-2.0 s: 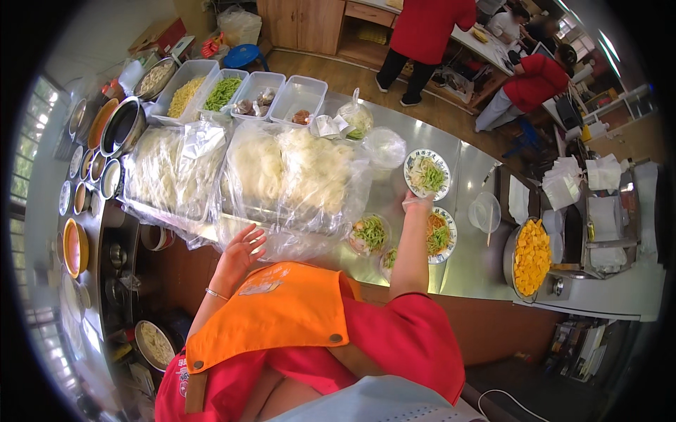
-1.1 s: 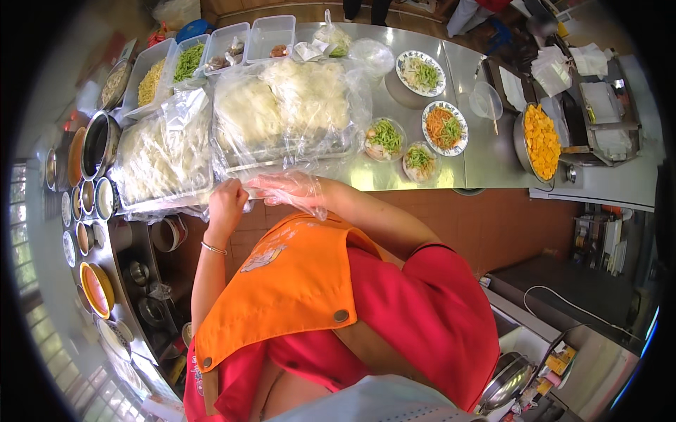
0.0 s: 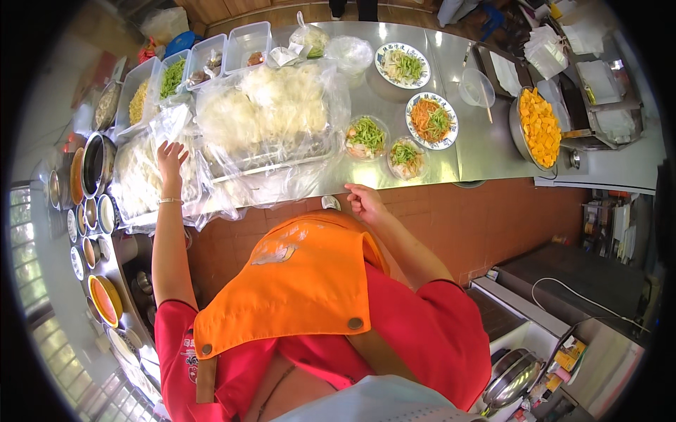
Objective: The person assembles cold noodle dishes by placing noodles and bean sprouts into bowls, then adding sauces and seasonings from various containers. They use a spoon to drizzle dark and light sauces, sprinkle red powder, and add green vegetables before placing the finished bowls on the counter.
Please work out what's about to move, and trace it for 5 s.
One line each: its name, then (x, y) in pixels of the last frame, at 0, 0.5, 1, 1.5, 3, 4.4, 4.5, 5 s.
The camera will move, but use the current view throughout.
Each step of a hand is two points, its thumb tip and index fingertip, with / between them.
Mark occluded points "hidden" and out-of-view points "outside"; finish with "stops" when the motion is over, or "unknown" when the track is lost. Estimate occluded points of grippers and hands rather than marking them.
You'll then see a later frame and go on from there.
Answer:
left hand: (176, 141)/(170, 138) (237, 187)/(231, 178) (262, 201)/(251, 183) (301, 202)/(300, 194) (301, 215)/(292, 201) (176, 202)/(174, 198) (192, 165)/(183, 160) (168, 150)/(168, 148)
right hand: (353, 187)/(346, 186) (338, 186)/(334, 186) (330, 193)/(330, 186) (403, 179)/(398, 180) (287, 233)/(268, 223) (278, 109)/(283, 114) (240, 111)/(240, 114) (179, 141)/(182, 136)

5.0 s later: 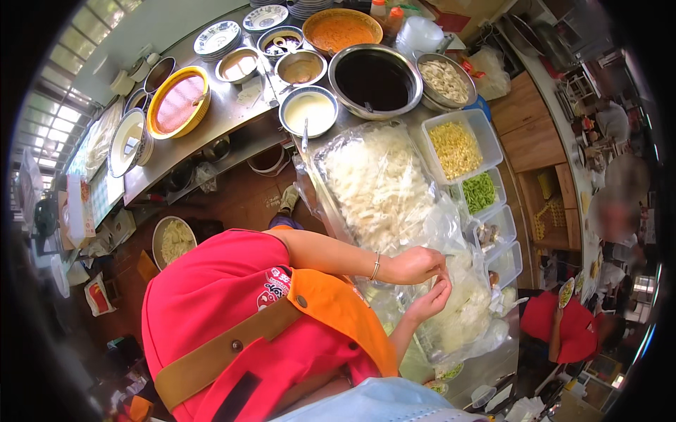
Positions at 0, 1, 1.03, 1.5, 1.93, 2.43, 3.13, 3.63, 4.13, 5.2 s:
blue and white patterned bowl: (217, 38) (217, 38) (217, 38) (217, 38) (217, 38) (209, 49) (220, 50) (213, 46) (289, 52) (380, 74)
handful of bean sprouts: hidden hidden hidden hidden hidden hidden (480, 182) (472, 182) (494, 171) (376, 88)
left hand: (436, 272)/(438, 270) (387, 143)/(388, 142) (387, 144)/(388, 142) (381, 153)/(386, 149) (303, 103)/(312, 89) (208, 60)/(191, 71) (206, 61)/(200, 66) (200, 51)/(198, 53) (259, 61)/(267, 57) (357, 87)/(366, 88)
right hand: (444, 281)/(444, 271) (438, 137)/(416, 121) (439, 137)/(418, 121) (431, 117)/(436, 118) (462, 164)/(476, 164) (478, 170)/(474, 173) (484, 172)/(480, 175) (476, 176)/(470, 175) (489, 169)/(494, 168) (461, 102)/(464, 97)

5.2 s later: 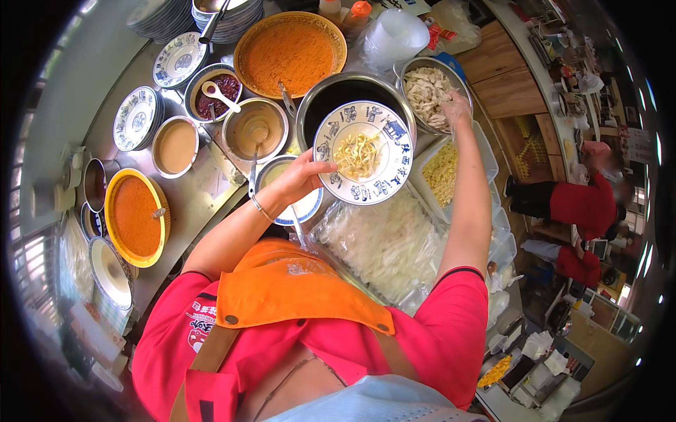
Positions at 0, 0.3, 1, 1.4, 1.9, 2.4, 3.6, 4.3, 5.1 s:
blue and white patterned bowl: (362, 153) (367, 151) (369, 163) (386, 170) (391, 196) (374, 245) (415, 259) (416, 286) (408, 295)
clear plastic sheet for wide noodles: (380, 245) (380, 245) (380, 245) (380, 245) (380, 245) (391, 245) (419, 260) (415, 251) (415, 251)
handful of bean sprouts: (356, 154) (362, 151) (369, 157) (382, 163) (376, 177) (340, 206) (387, 220) (384, 241) (383, 261)
handful of shredded chicken: hidden (455, 110) (458, 110) (404, 156) (396, 178) (359, 209) (402, 223) (401, 243) (397, 261)
left hand: (334, 166)/(341, 150) (342, 162)/(349, 146) (350, 167)/(356, 148) (369, 166)/(379, 150) (361, 182)/(373, 170) (320, 216)/(339, 199) (373, 226)/(385, 213) (371, 246)/(382, 237) (374, 262)/(384, 252)
right hand: (444, 105)/(446, 94) (451, 107)/(449, 100) (454, 100)/(459, 97) (413, 151)/(410, 137) (440, 238)/(433, 236) (374, 302)/(364, 292) (401, 292)/(407, 281) (390, 261)/(403, 262) (401, 279)/(411, 274)

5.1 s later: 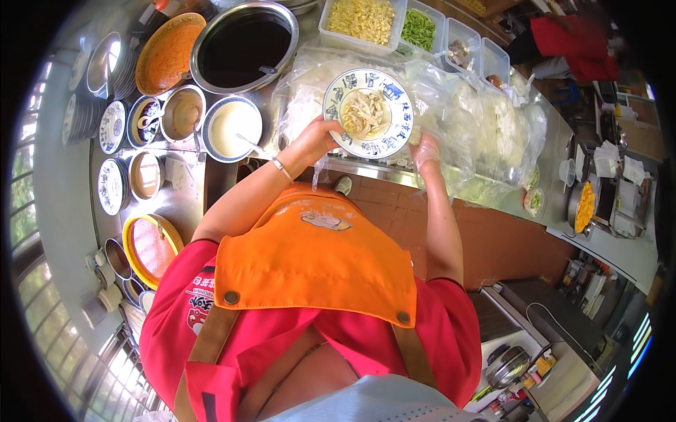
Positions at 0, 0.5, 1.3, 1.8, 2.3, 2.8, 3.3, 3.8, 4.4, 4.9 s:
blue and white patterned bowl: (368, 113) (358, 87) (381, 124) (377, 134) (334, 133) (334, 135) (338, 134) (341, 130) (353, 127) (352, 126)
handful of bean sprouts: (353, 121) (343, 97) hidden hidden hidden hidden hidden hidden hidden hidden
handful of shredded chicken: (367, 112) (357, 85) hidden hidden hidden hidden hidden hidden hidden hidden
large handful of wide white noodles: (418, 139) (438, 137) (374, 120) (369, 130) (335, 133) (335, 136) (338, 135) (340, 132) (349, 131) (346, 135)
small handful of wide white noodles: hidden hidden hidden hidden hidden (423, 141) (418, 142) (426, 132) (382, 117) (355, 122)
left hand: (342, 127)/(349, 114) (335, 109)/(340, 91) (357, 127)/(368, 125) (350, 136)/(362, 132) (306, 146)/(316, 135) (308, 147)/(316, 137) (312, 144)/(321, 136) (320, 141)/(328, 133) (330, 138)/(337, 127) (329, 136)/(340, 126)
right hand: (410, 142)/(417, 132) (436, 140)/(454, 122) (377, 140)/(396, 99) (384, 129)/(393, 105) (394, 146)/(407, 141) (418, 147)/(425, 136) (413, 142)/(416, 138) (432, 146)/(431, 132) (390, 130)/(395, 111) (371, 127)/(371, 111)

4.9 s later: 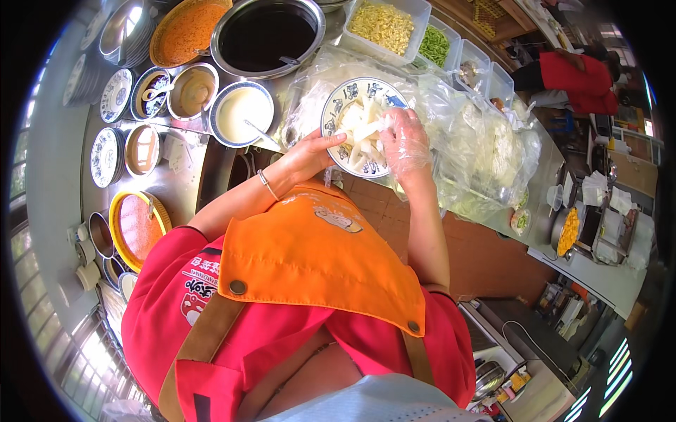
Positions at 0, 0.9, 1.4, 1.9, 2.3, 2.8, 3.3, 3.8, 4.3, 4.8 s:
blue and white patterned bowl: (367, 128) (355, 119) (323, 125) (253, 116) (198, 170) (189, 171) (184, 153) (192, 134) (176, 124) (188, 108)
clear plastic sheet for wide noodles: (375, 84) (375, 84) (394, 108) (360, 117) stops
large handful of wide white noodles: (360, 135) (355, 122) (325, 129) (256, 118) (202, 170) (192, 172) (187, 154) (193, 136) (178, 125) (190, 110)
small handful of wide white noodles: (371, 123) (358, 115) (328, 124) (258, 114) (203, 166) (192, 168) (188, 150) (194, 133) (180, 121) (191, 106)
small metal ladle: (262, 134) (262, 134) (262, 134) (262, 134) (262, 134) (252, 120) (237, 113) (159, 132) (255, 119) (264, 117)
long metal ladle: (289, 61) (289, 61) (289, 61) (289, 61) (289, 61) (289, 61) (289, 61) (289, 61) (289, 61) (286, 43)
left hand: (345, 133)/(353, 126) (323, 128)/(335, 121) (289, 150)/(303, 127) (236, 157)/(239, 124) (198, 211)/(189, 183) (186, 207)/(186, 182) (177, 184)/(182, 164) (178, 163)/(186, 144) (163, 152)/(169, 133) (170, 137)/(180, 120)
right hand: (385, 131)/(388, 115) (386, 137)/(402, 123) (430, 126)/(424, 103) (384, 208)/(387, 202) (317, 187)/(313, 170) (269, 115)/(267, 109) (281, 111)/(276, 107) (226, 147)/(211, 139) (296, 115)/(300, 109) (299, 41)/(305, 39)

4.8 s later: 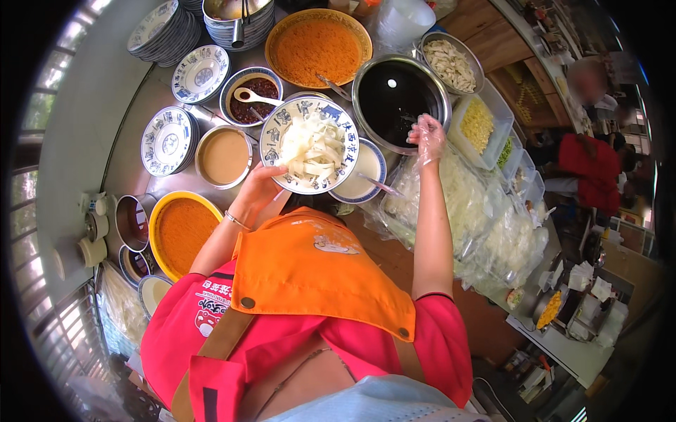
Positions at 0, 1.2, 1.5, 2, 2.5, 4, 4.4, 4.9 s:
blue and white patterned bowl: (309, 145) (355, 124) (356, 121) (342, 127) (350, 124) (238, 148) (242, 152) (247, 144)
large handful of wide white noodles: (311, 148) (355, 127) (356, 125) (342, 129) (351, 128) (241, 150) (244, 154) (249, 146)
small handful of wide white noodles: (314, 145) (358, 124) (359, 122) (345, 126) (353, 124) (243, 147) (246, 151) (251, 143)
long metal ladle: (416, 122) (430, 127) (413, 120) (427, 126) (430, 129) (368, 134) stops
metal sesame paste spoon: hidden hidden hidden hidden hidden (313, 132) (310, 141) (294, 130)
left hand: (283, 169)/(292, 150) (331, 135)/(343, 125) (334, 132)/(346, 122) (320, 140)/(331, 127) (326, 136)/(338, 126) (223, 179)/(227, 160) (226, 181)/(230, 161) (233, 171)/(237, 151)
right hand: (419, 120)/(421, 117) (470, 144)/(457, 139) (419, 164)/(420, 146) (441, 130)/(436, 126) (466, 141)/(456, 137) (324, 140)/(324, 130) (328, 153)/(324, 145) (330, 162)/(320, 149)

